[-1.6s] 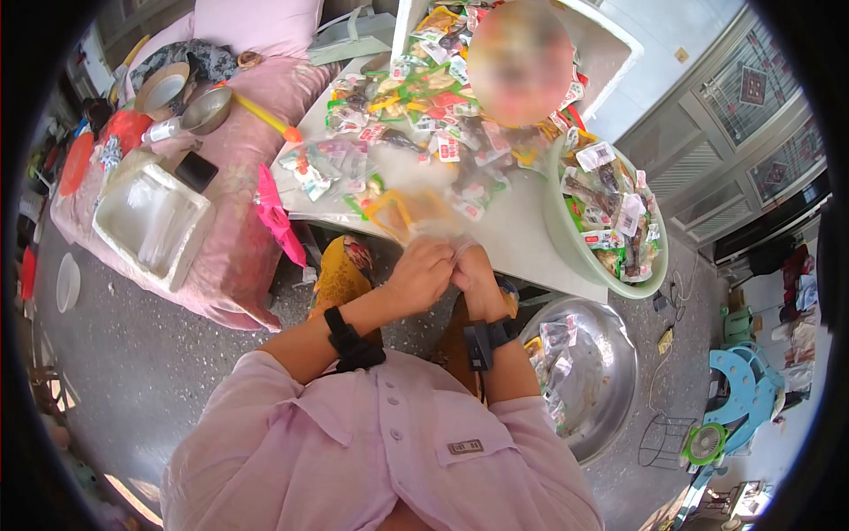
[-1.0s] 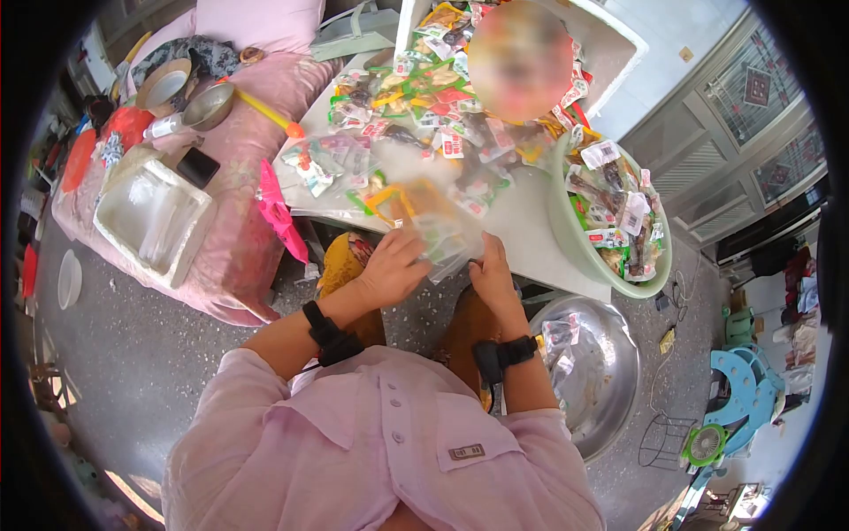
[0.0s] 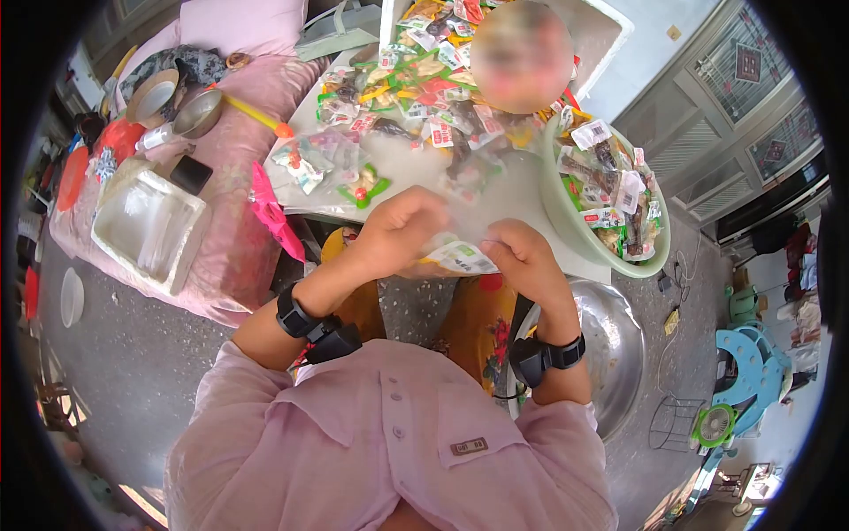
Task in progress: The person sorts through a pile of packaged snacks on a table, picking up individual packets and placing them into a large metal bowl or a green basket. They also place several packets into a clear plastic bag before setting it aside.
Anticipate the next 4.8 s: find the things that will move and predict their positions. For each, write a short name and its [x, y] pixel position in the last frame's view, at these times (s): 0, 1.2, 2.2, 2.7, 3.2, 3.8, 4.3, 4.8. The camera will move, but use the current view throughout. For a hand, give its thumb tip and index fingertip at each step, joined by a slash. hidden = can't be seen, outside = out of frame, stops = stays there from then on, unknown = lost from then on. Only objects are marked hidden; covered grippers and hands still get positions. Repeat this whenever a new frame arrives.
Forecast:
yellow snack packet in a clear bag: [448, 255] [448, 269] [450, 279] [501, 298] [558, 352] [612, 344] [580, 327] [580, 327]
left hand: [442, 221]/[446, 215] [338, 305]/[332, 304] [415, 266]/[421, 266] [405, 265]/[408, 263] [367, 266]/[365, 266] [356, 261]/[355, 262] [300, 235]/[301, 233] [152, 235]/[140, 225]
right hand: [487, 247]/[488, 239] [492, 256]/[495, 253] [482, 268]/[482, 267] [543, 301]/[544, 295] [563, 358]/[564, 359] [627, 346]/[628, 348] [551, 306]/[552, 303] [497, 291]/[502, 281]

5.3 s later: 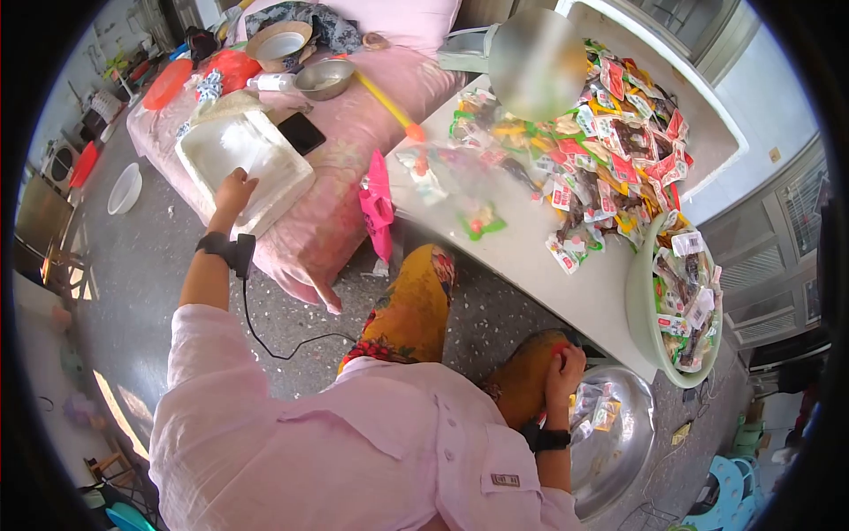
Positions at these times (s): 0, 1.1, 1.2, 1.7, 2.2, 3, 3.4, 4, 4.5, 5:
clear plastic bag: [243, 157] [452, 230] [449, 228] [493, 220] [506, 222] [522, 246] stops
green snack packet: [574, 246] [574, 246] [574, 246] [574, 246] [580, 245] [556, 304] [552, 305] [549, 299] [545, 301] [529, 279]
left hand: [252, 178]/[244, 180] [483, 263]/[486, 252] [485, 265]/[489, 252] [503, 254]/[500, 251] [512, 254]/[508, 252] [524, 272]/[523, 269] [522, 276]/[519, 272] [520, 271]/[524, 267] [526, 281]/[529, 273] [534, 283]/[541, 277]
right hand: [558, 357]/[565, 352] [495, 256]/[490, 251] [495, 258]/[490, 255] [562, 265]/[573, 261] [567, 251]/[573, 252] [582, 307]/[582, 304] [580, 307]/[578, 304] [574, 303]/[572, 301] [568, 297]/[566, 294] [547, 295]/[549, 285]

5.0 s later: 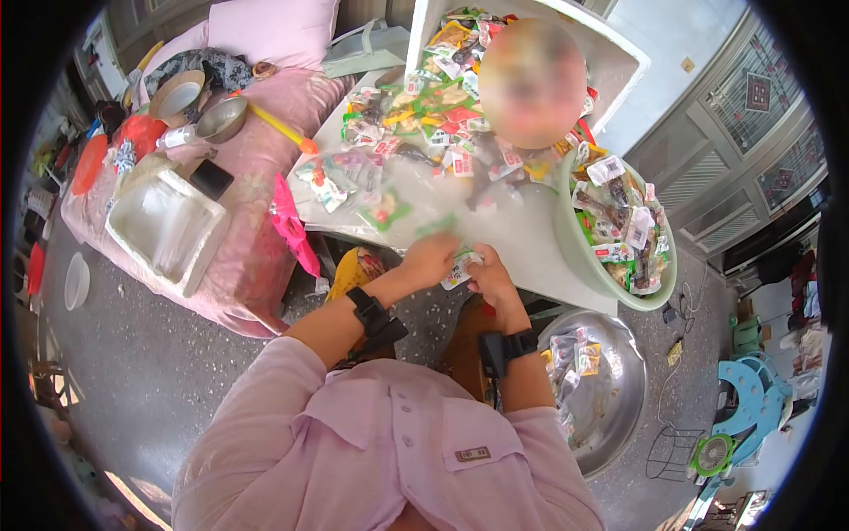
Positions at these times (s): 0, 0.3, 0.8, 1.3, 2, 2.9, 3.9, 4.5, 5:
clear plastic bag: [427, 226] [433, 218] [436, 209] [450, 202] [437, 217] [439, 209] stops
green snack packet: [448, 252] [450, 245] [436, 214] [449, 205] [436, 217] [440, 208] stops
dark drumstick packet with red label: hidden hidden hidden hidden hidden [507, 159] [506, 162] [510, 181] [515, 211]
right hand: [470, 261]/[470, 252] [474, 254]/[474, 249] [456, 242]/[456, 238] [460, 229]/[459, 225] [480, 237]/[477, 234] [518, 188]/[520, 191] [511, 179]/[510, 187] [502, 189]/[504, 184] [540, 227]/[543, 222]

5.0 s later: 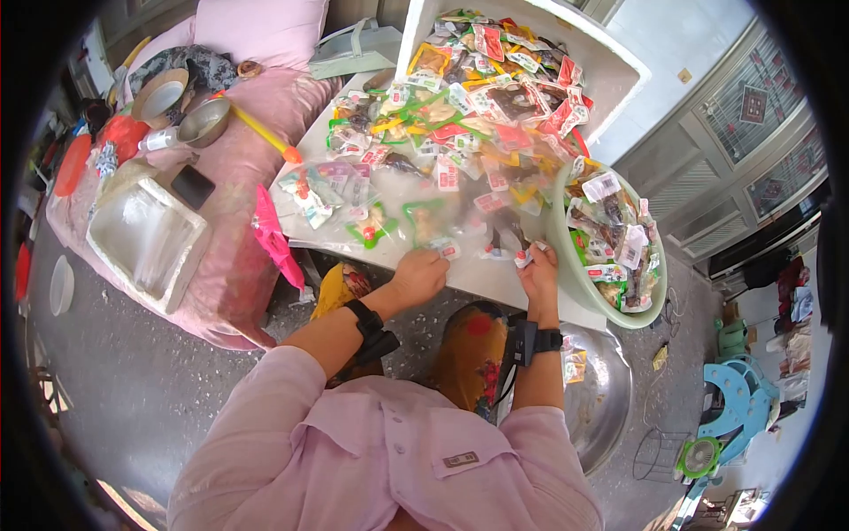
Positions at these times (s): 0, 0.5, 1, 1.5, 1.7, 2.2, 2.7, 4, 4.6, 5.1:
dark drumstick packet with red label: [507, 228] [483, 229] [476, 235] [476, 236] [476, 237] [476, 237] [484, 235] [478, 272] [477, 278] [476, 261]
clear plastic bag: hidden hidden hidden [144, 233] [141, 233] [196, 179] [414, 224] [427, 242] [429, 245] [438, 230]
left hand: [440, 275]/[440, 272] [459, 306]/[459, 289] [205, 206]/[196, 187] [159, 245]/[158, 248] [153, 245]/[152, 248] [218, 186]/[204, 193] [439, 251]/[433, 244] [441, 252]/[437, 251] [444, 252]/[442, 250] [455, 255]/[455, 249]
right hand: [532, 245]/[536, 239] [513, 266]/[518, 253] [503, 267]/[505, 260] [503, 267]/[505, 260] [504, 268]/[505, 260] [503, 266]/[505, 259] [514, 269]/[519, 259] [508, 304]/[518, 289] [506, 310]/[514, 297] [509, 282]/[508, 276]

